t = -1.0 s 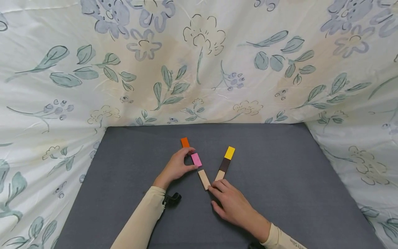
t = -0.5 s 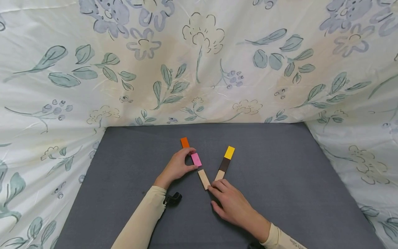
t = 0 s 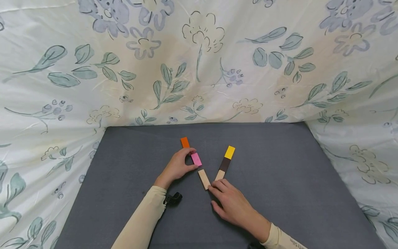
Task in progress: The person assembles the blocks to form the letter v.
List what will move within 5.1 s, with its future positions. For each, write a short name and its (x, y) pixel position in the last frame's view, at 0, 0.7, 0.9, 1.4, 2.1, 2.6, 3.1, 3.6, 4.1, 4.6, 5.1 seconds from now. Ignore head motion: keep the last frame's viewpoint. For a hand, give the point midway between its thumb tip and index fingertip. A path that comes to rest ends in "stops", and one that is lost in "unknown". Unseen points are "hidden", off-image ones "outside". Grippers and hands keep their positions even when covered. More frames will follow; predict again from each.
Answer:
left hand: (198, 159) (200, 163) (199, 163) (200, 163) (199, 162) (192, 154) (187, 147) (187, 143) stops

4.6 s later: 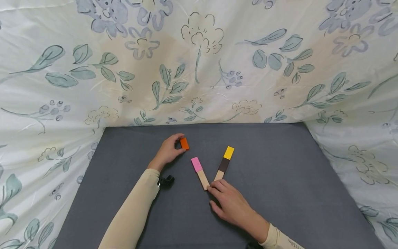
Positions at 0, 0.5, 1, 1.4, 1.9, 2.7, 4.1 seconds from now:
orange block: (185, 143) (186, 145) (187, 146) (189, 147) (190, 149) stops
left hand: (186, 143) (186, 144) (187, 145) (190, 146) (191, 148) (193, 151) (192, 153)

